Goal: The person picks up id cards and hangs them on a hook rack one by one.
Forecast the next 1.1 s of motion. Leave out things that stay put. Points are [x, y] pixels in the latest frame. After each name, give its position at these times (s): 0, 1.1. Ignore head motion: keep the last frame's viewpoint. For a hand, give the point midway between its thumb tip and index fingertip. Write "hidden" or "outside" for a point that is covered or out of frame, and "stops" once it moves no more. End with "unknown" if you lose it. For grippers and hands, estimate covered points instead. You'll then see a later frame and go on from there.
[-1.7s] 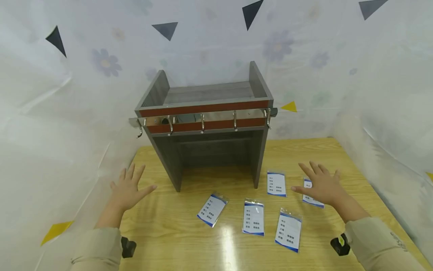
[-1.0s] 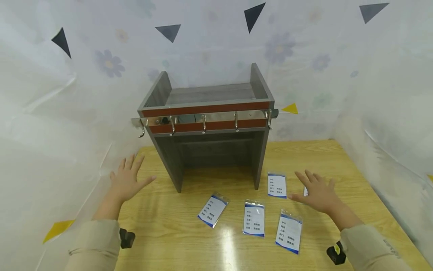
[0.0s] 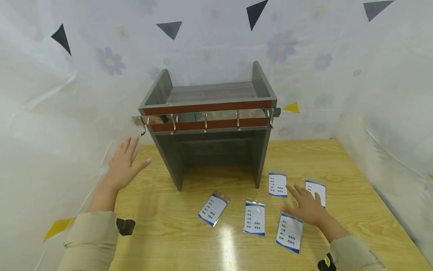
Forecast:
left hand: [146, 147] [137, 128]
right hand: [287, 197] [289, 209]

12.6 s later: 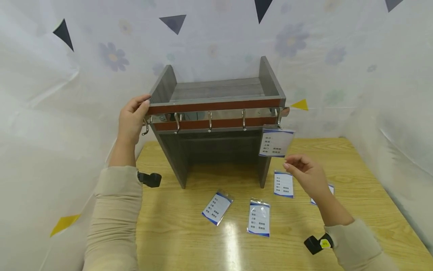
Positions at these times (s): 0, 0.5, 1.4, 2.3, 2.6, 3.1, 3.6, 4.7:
right hand: [288, 163] [278, 179] [267, 195] [269, 200] [269, 202] [268, 206] [267, 209] [269, 202]

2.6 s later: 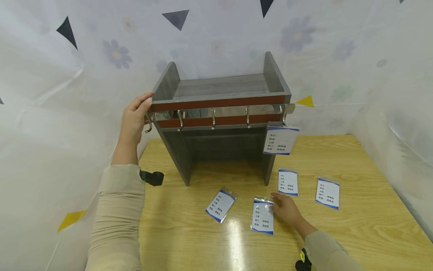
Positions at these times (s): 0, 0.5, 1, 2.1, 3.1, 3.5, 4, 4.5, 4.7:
white and blue ID card in clear sleeve: [262, 216] [263, 216] [262, 217] [263, 213] [259, 205] [257, 198] [256, 193] [251, 185] [252, 178]
right hand: [273, 201] [272, 204] [271, 208] [273, 201] [265, 189] [264, 182] [262, 177] [259, 166] [260, 160]

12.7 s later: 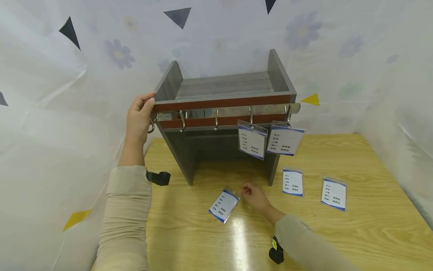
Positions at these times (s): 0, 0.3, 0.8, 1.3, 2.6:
right hand: [244, 191] [242, 194] [241, 196] [237, 198] [239, 204]

